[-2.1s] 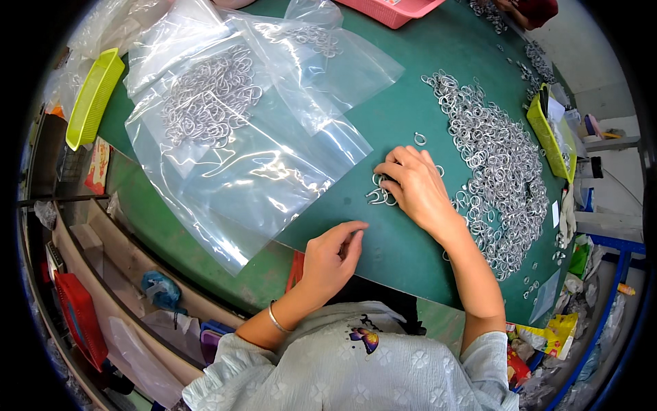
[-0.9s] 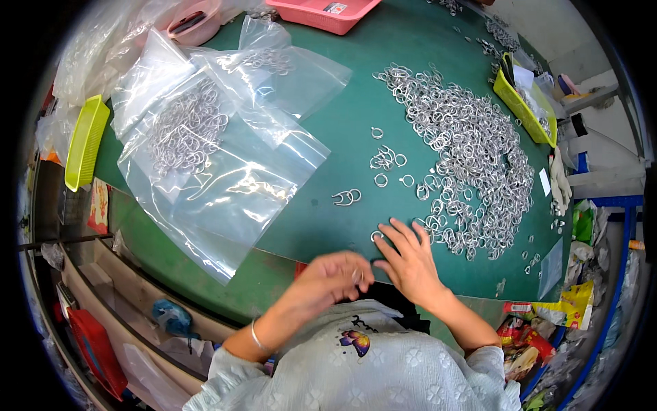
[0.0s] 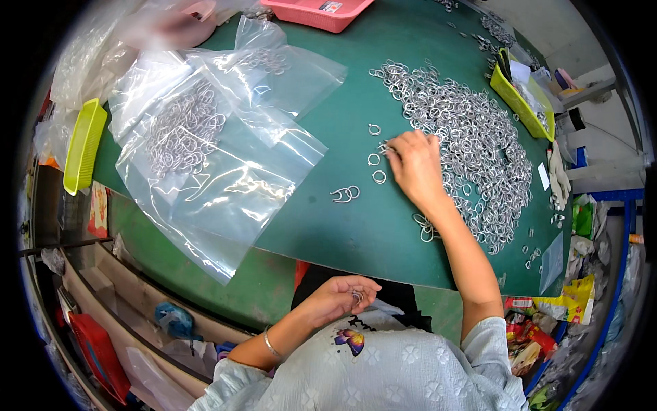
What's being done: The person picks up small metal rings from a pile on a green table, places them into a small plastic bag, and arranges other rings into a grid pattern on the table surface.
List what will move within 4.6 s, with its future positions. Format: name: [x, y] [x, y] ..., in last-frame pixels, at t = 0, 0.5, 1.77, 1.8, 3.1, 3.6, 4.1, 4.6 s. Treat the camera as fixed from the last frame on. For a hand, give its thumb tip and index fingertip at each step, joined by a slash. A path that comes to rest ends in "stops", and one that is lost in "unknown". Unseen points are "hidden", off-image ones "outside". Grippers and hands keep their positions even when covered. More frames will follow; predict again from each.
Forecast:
small handful of silver rings: [358, 296] [346, 293] [346, 294] [346, 294] [327, 277] hidden hidden hidden
silver ring with a stud: hidden hidden [391, 223] [390, 227] [387, 249] [387, 249] [387, 249] hidden
silver ring: hidden hidden [395, 209] [396, 214] [397, 235] [397, 235] [397, 235] hidden
left hand: [359, 299]/[377, 288] [347, 274]/[369, 274] [348, 279]/[368, 277] [349, 279]/[368, 278] [318, 266]/[329, 241] [284, 87]/[270, 78] [310, 184]/[329, 173] [348, 271]/[365, 277]
right hand: [392, 153]/[392, 144] [414, 196]/[399, 175] [402, 224]/[398, 215] [402, 231]/[399, 222] [419, 245]/[424, 221] [415, 244]/[421, 220] [413, 253]/[423, 229] [374, 303]/[370, 287]

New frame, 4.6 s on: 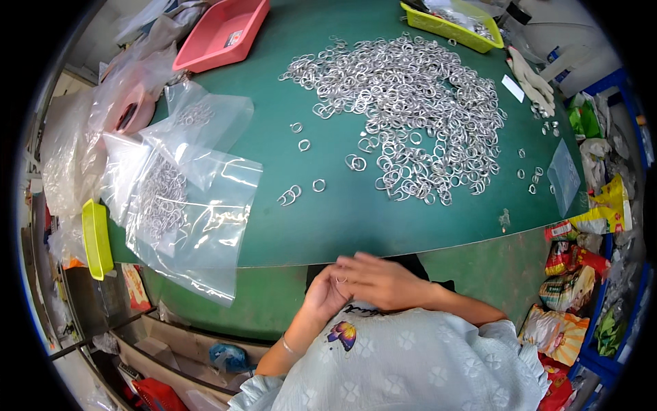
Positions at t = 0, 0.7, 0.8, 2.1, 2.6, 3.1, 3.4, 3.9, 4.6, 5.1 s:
small handful of silver rings: [340, 279] hidden hidden hidden hidden hidden hidden hidden [372, 277] [392, 273]
silver ring: hidden hidden hidden [391, 171] [363, 218] stops
left hand: [335, 263]/[353, 264] [352, 282]/[365, 269] [350, 281]/[364, 267] [346, 277]/[362, 266] [344, 276]/[360, 267] [349, 276]/[365, 266] [349, 276]/[365, 266] [353, 277]/[369, 267] [378, 265]/[391, 258] [392, 253]/[411, 254]
right hand: [360, 287]/[348, 273] [317, 219]/[309, 187] [351, 196]/[349, 164] [407, 183]/[404, 176] [381, 208]/[381, 200] [374, 239]/[366, 209] [396, 197]/[398, 163] [400, 183]/[398, 160] [414, 174]/[411, 157] [420, 284]/[412, 255]

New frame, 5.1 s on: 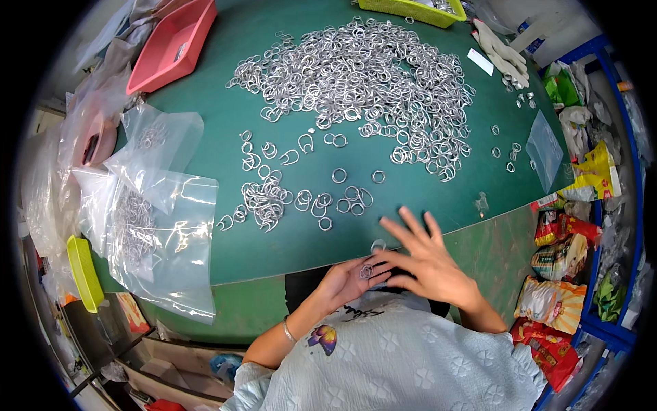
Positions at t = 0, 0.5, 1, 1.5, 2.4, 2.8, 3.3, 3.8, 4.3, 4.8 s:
small handful of silver rings: [366, 271] [357, 275] [351, 275] [351, 276] [345, 274] [343, 274] [342, 273] [338, 276] stops
silver ring: hidden hidden hidden hidden [388, 178] [380, 174] [358, 199] [344, 200] [347, 268] hidden
left hand: [364, 250]/[386, 249] [366, 260]/[375, 256] [358, 258]/[365, 262] [360, 261]/[366, 260] [352, 260]/[360, 258] [350, 260]/[358, 258] [344, 263]/[355, 250] [331, 282]/[358, 254] [322, 268]/[340, 260] [340, 266]/[356, 257]
right hand: [395, 281]/[383, 253] [371, 210]/[376, 170] [323, 231]/[306, 202] [357, 195]/[355, 160] [386, 190]/[386, 173] [383, 186]/[381, 174] [364, 210]/[356, 194] [357, 229]/[350, 202] [359, 278]/[350, 272] [342, 219]/[330, 199]

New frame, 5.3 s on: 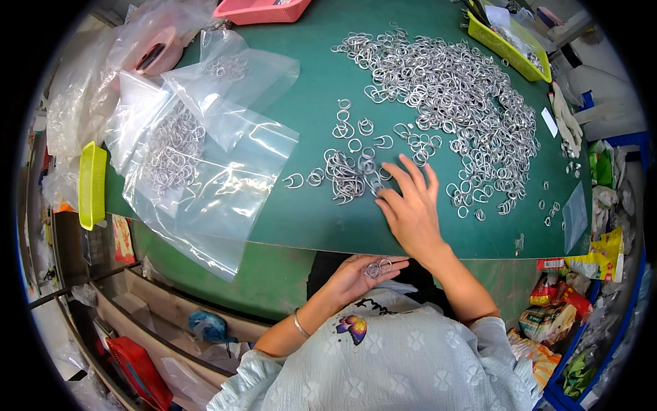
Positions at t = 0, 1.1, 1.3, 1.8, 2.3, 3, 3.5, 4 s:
tangled cluster of silver rings: [345, 176] [345, 176] [345, 176] [345, 176] [345, 176] [345, 176] [348, 178] [355, 203]
left hand: [379, 254]/[397, 251] [379, 256]/[399, 257] [373, 256]/[391, 258] [382, 259]/[397, 256] [381, 259]/[397, 261] [376, 251]/[397, 256] [381, 269]/[395, 260] [381, 260]/[394, 256]
right hand: [384, 204]/[385, 194] [402, 250]/[403, 242] [391, 267]/[386, 252] [415, 190]/[415, 171] [408, 180]/[405, 151] [400, 273]/[385, 253] [344, 171]/[337, 134] [381, 226]/[363, 193]

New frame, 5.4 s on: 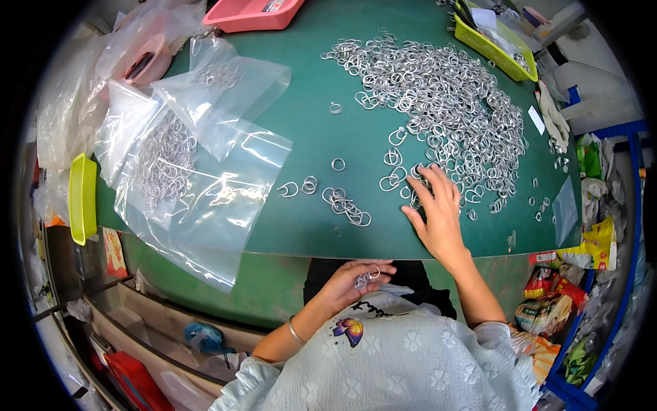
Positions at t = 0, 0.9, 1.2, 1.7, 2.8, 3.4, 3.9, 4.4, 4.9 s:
left hand: [376, 267]/[391, 264] [328, 147]/[335, 137] [346, 152]/[353, 141] [446, 241]/[466, 231] [503, 291]/[502, 283] [384, 230]/[395, 214] [334, 190]/[333, 175] [387, 254]/[398, 246] [384, 285]/[404, 270]
right hand: [412, 204]/[417, 180] [398, 172]/[420, 140] [414, 143]/[429, 117] [396, 149]/[401, 124] [410, 151]/[417, 130] [414, 222]/[407, 198] [420, 196]/[413, 172] [417, 188]/[412, 169] [396, 181]/[399, 167]

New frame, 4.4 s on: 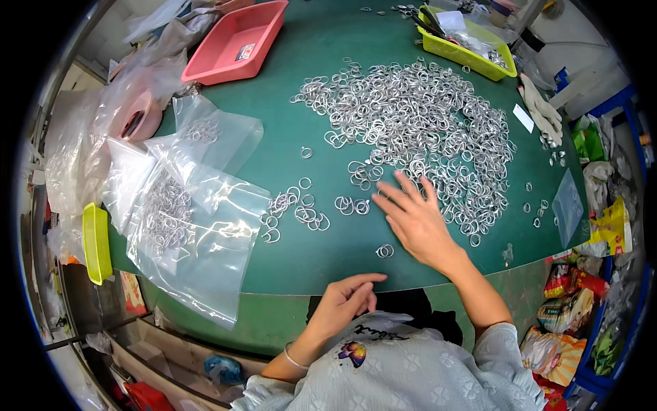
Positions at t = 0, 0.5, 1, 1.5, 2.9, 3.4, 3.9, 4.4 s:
silver ring: hidden hidden hidden hidden hidden [394, 215] [395, 235] [395, 235]
left hand: [370, 287]/[382, 278] [375, 315]/[395, 299] [375, 310]/[392, 297] [379, 295]/[399, 294] [376, 310]/[392, 298] stops
right hand: [394, 219]/[387, 201] [374, 214]/[374, 201] [412, 202]/[408, 200] [398, 286]/[392, 279] [405, 263]/[405, 233] [394, 247]/[391, 226] [397, 231]/[396, 205] [406, 238]/[404, 208]

